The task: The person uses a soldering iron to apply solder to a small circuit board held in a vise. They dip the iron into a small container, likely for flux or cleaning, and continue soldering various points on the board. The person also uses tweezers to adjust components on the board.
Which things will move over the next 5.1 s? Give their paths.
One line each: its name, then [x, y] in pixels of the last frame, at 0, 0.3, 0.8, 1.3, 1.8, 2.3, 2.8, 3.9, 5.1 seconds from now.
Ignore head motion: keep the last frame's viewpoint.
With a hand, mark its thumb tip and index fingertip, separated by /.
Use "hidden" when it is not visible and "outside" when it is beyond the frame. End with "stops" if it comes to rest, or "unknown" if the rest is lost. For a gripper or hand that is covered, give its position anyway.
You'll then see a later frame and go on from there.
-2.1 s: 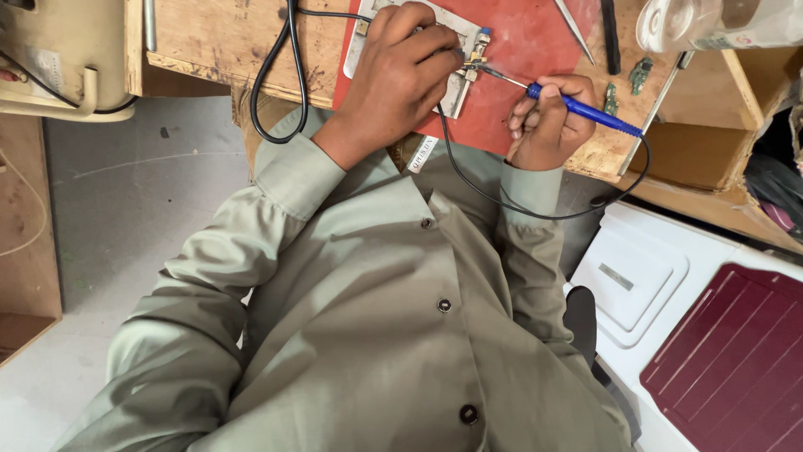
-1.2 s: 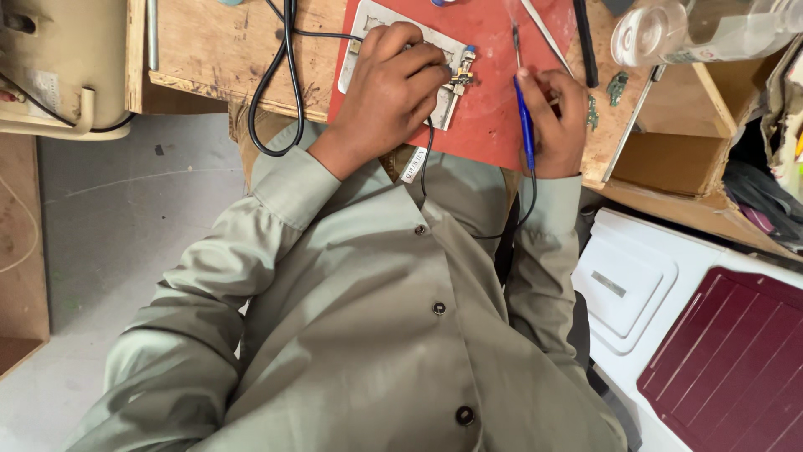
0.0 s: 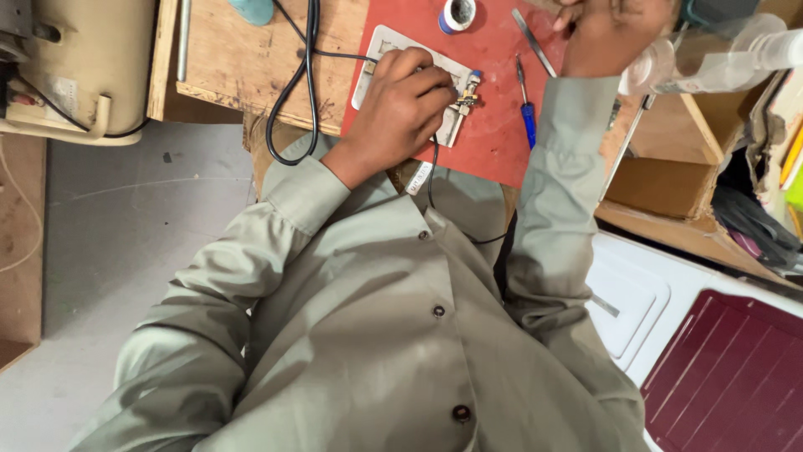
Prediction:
long metal tweezers: hidden [664, 12] [552, 101] [533, 110] stops
right hand: outside [651, 0]/outside [594, 119]/[590, 112] [570, 123]/[568, 117] [568, 121]/[565, 116] [571, 120]/[567, 116] [571, 121]/[568, 116] [566, 121]/[566, 117] [560, 122]/[562, 119]

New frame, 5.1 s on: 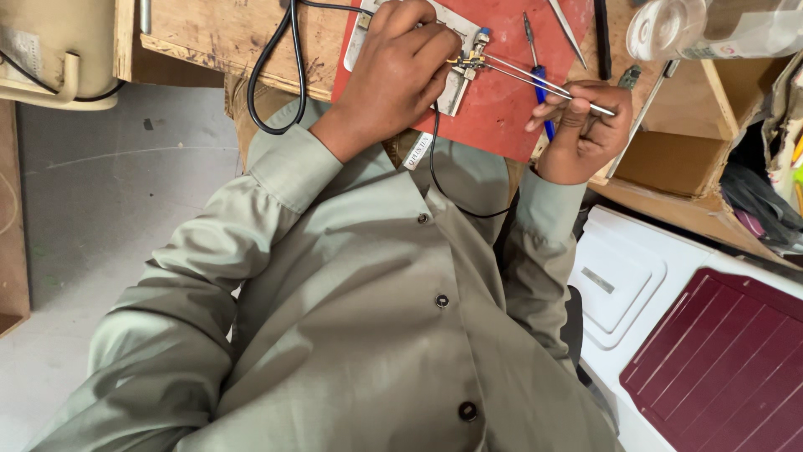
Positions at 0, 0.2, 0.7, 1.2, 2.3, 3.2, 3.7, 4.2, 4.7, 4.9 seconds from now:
blue soldering iron: [541, 85] [541, 85] [541, 85] [541, 85] [541, 85] [545, 84] [619, 111] [539, 118] [529, 140] [530, 140]
long metal tweezers: [548, 84] [552, 84] [544, 90] [542, 94] [594, 62] hidden hidden hidden outside outside
left hand: [440, 69]/[448, 53] [439, 69]/[450, 51] [440, 69]/[447, 53] [439, 68]/[448, 53] [439, 70]/[449, 52] [443, 71]/[454, 53] [442, 73]/[454, 52] [443, 73]/[455, 51] [450, 76]/[464, 49] [455, 74]/[469, 47]
right hand: [578, 98]/[579, 95] [584, 97]/[582, 94] [569, 103]/[572, 99] [573, 106]/[574, 106] [635, 87]/[639, 74] [539, 91]/[551, 66] [610, 117]/[648, 87] [539, 118]/[546, 103] [502, 127]/[521, 131] [499, 127]/[519, 131]

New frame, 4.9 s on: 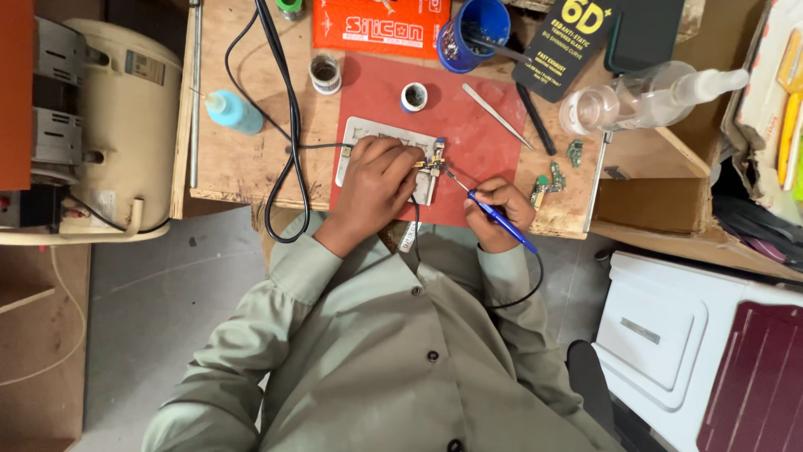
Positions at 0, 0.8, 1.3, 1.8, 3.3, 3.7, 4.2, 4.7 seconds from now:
blue soldering iron: [489, 211] [490, 214] [489, 213] [491, 210] [488, 210] [488, 210] [468, 224] [460, 227]
right hand: [470, 201]/[486, 202] [471, 201]/[486, 203] [471, 200]/[484, 202] [472, 201]/[485, 202] [470, 201]/[484, 201] [470, 201]/[483, 201] [453, 207]/[465, 211] [446, 208]/[458, 210]

